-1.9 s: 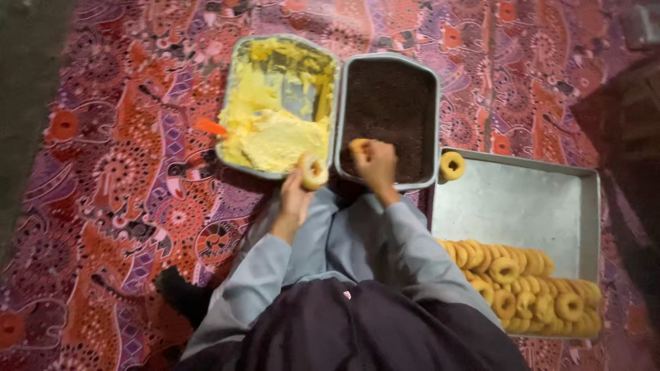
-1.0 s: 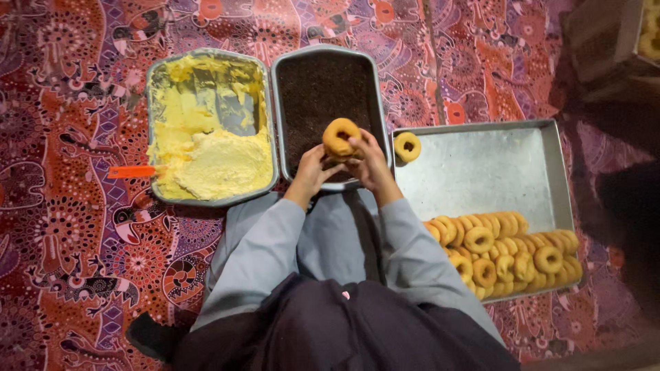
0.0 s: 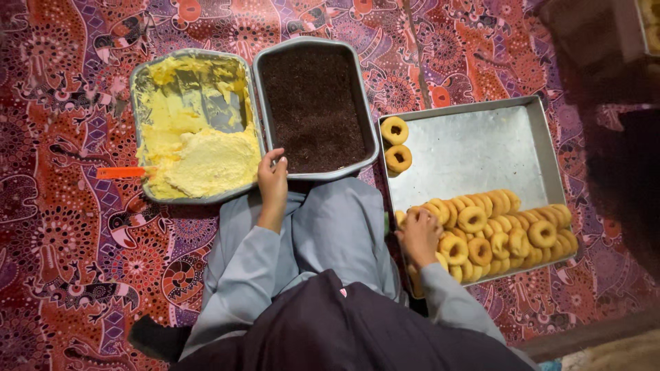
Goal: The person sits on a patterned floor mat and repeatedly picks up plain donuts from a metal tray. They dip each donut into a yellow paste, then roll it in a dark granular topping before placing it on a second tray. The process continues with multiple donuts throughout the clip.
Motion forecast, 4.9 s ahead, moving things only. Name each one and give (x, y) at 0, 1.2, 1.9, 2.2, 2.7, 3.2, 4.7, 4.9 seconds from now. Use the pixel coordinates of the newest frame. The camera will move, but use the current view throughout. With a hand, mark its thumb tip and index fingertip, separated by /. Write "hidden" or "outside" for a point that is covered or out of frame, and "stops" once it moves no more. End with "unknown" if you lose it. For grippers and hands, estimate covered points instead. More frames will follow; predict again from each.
golden ring donut: hidden (199, 171) (182, 207) (181, 202) (203, 202) (341, 130) (416, 130) (416, 130)
golden ring donut: hidden (199, 219) (197, 222) (193, 217) (214, 213) (314, 148) hidden hidden
left hand: (284, 159)/(283, 151) (169, 226)/(196, 207) (174, 220)/(189, 203) (170, 220)/(188, 204) (194, 206)/(209, 192) (316, 155)/(309, 149) (264, 152)/(273, 149) (261, 151)/(266, 144)
right hand: (397, 233)/(410, 216) (201, 186)/(190, 175) (195, 216)/(183, 205) (192, 207)/(183, 199) (219, 206)/(211, 195) (347, 133)/(345, 125) (428, 137)/(443, 138) (411, 189)/(440, 173)

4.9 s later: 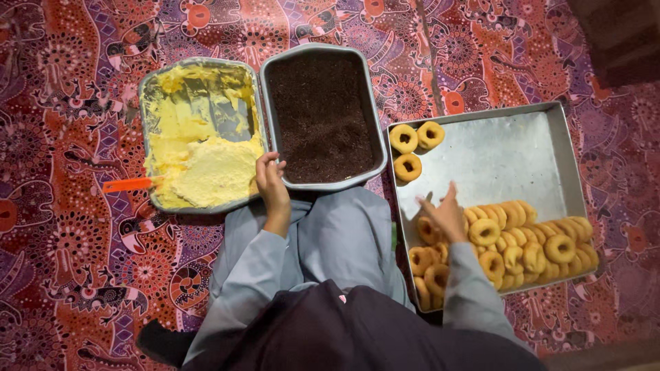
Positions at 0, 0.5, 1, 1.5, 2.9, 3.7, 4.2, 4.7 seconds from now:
golden ring donut: hidden (395, 211) (271, 221) (198, 191) (182, 214) (189, 212) (246, 185) (353, 152)
golden ring donut: hidden hidden (267, 203) (204, 230) (199, 224) (195, 224) (242, 207) (322, 168)
left hand: (271, 162)/(276, 154) (331, 201)/(340, 197) (247, 205)/(270, 191) (176, 240)/(200, 221) (182, 228)/(193, 211) (175, 233)/(189, 213) (220, 212)/(234, 194) (323, 170)/(321, 167)
right hand: (424, 199)/(455, 183) (393, 214)/(401, 201) (273, 231)/(270, 220) (198, 206)/(191, 197) (195, 226)/(184, 216) (200, 226)/(190, 216) (256, 198)/(253, 187) (366, 149)/(361, 140)

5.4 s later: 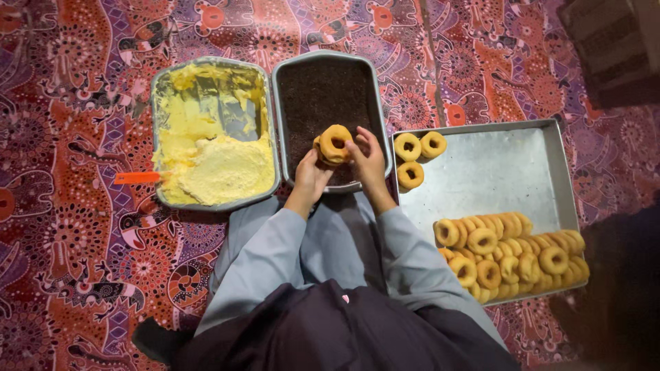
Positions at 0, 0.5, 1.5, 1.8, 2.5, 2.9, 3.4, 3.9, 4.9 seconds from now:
golden ring donut: (336, 141) (368, 137) (415, 159) (437, 170) stops
golden ring donut: (327, 153) (333, 147) (410, 173) hidden hidden hidden hidden hidden hidden
golden ring donut: hidden hidden hidden hidden hidden hidden (426, 219) (273, 213) (193, 192)
golden ring donut: (482, 241) (482, 241) (482, 241) (482, 241) (482, 241) (471, 251) (376, 230) (272, 206) (212, 209)
left hand: (315, 152)/(326, 143) (336, 157)/(329, 155) (334, 154)/(328, 148) (320, 156)/(320, 151) (317, 163)/(319, 156) (316, 172)/(318, 168) (313, 186)/(315, 182) (254, 202)/(269, 195) (178, 218)/(195, 202)
right hand: (349, 147)/(358, 131) (370, 147)/(372, 134) (428, 162)/(421, 157) (446, 171)/(445, 171) (489, 231)/(507, 225) (471, 247)/(477, 238) (425, 220)/(432, 208) (277, 224)/(276, 202) (201, 204)/(191, 192)

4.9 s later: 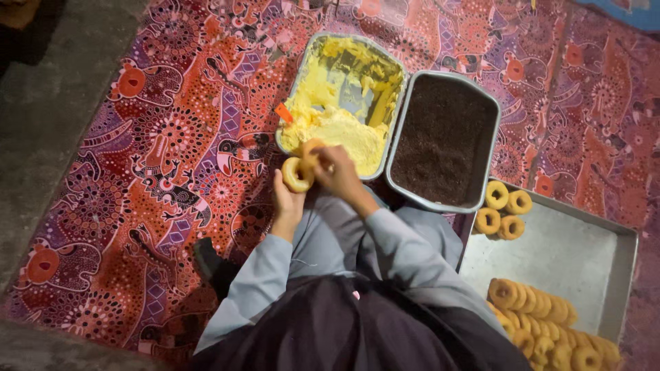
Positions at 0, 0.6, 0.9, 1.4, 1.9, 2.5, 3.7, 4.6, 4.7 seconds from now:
golden ring donut: (312, 153) (307, 168) (337, 145) (345, 177) (448, 165) (461, 158) (541, 208) stops
golden ring donut: (298, 174) (296, 176) (302, 175) (332, 174) (423, 174) (440, 159) hidden hidden hidden
golden ring donut: hidden hidden hidden hidden hidden hidden hidden (402, 222) (384, 213)
left hand: (275, 170)/(293, 162) (279, 171)/(297, 160) (280, 173)/(298, 162) (316, 172)/(334, 164) (406, 172)/(411, 168) (415, 154)/(426, 154) (415, 161)/(414, 156) (402, 202)/(408, 201) (384, 192)/(397, 192)
right hand: (316, 167)/(314, 153) (315, 177)/(314, 166) (335, 158)/(333, 146) (354, 195)/(353, 180) (443, 169)/(448, 158) (468, 172)/(475, 158) (554, 207)/(560, 214) (421, 235)/(435, 213) (413, 222)/(418, 201)

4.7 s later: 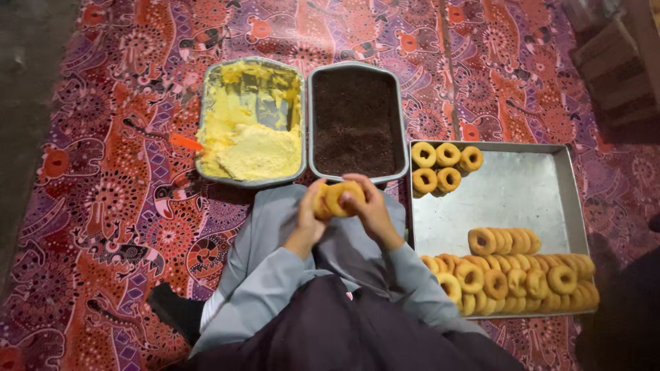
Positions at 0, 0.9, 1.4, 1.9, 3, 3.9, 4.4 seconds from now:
golden ring donut: (345, 198) (243, 160) (243, 169) (238, 170) (366, 156) (361, 135) (491, 174)
golden ring donut: (324, 202) (233, 199) (234, 191) (233, 189) (320, 170) (353, 153) hidden
left hand: (316, 183)/(331, 180) (213, 199)/(226, 188) (212, 196)/(228, 181) (209, 192)/(228, 178) (311, 169)/(317, 163) (345, 145)/(357, 140) (350, 149)/(349, 137)
right hand: (339, 199)/(340, 180) (242, 175)/(233, 163) (247, 182)/(242, 169) (250, 182)/(243, 173) (362, 160)/(363, 154) (370, 142)/(375, 130) (492, 171)/(493, 171)

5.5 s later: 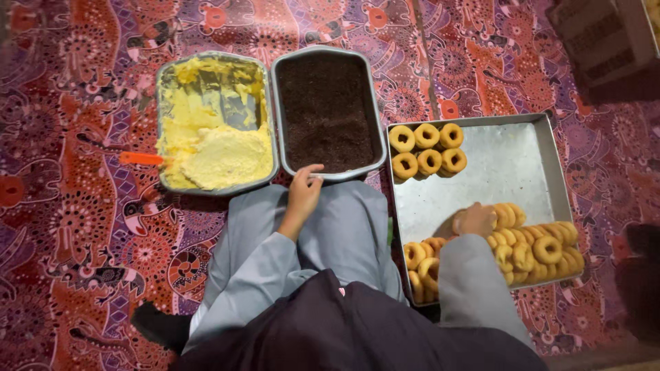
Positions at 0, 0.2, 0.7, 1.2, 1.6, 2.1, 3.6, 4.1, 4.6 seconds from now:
golden ring donut: (462, 222) (460, 227) (300, 201) (217, 215) (200, 181) (194, 202) (342, 159) (346, 137) (374, 138)
golden ring donut: hidden hidden (290, 205) (216, 220) (210, 212) (208, 215) (309, 162) (323, 145) (362, 145)
left hand: (319, 176)/(320, 166) (310, 187)/(310, 177) (279, 191)/(302, 189) (193, 214)/(213, 200) (183, 216)/(203, 200) (185, 215)/(204, 200) (304, 164)/(304, 161) (311, 145)/(318, 145) (334, 147)/(330, 140)
right hand: (462, 213)/(467, 208) (463, 219)/(472, 211) (293, 210)/(298, 187) (226, 221)/(220, 206) (208, 197)/(197, 188) (211, 210)/(202, 201) (338, 162)/(338, 153) (352, 147)/(351, 134) (386, 141)/(382, 138)

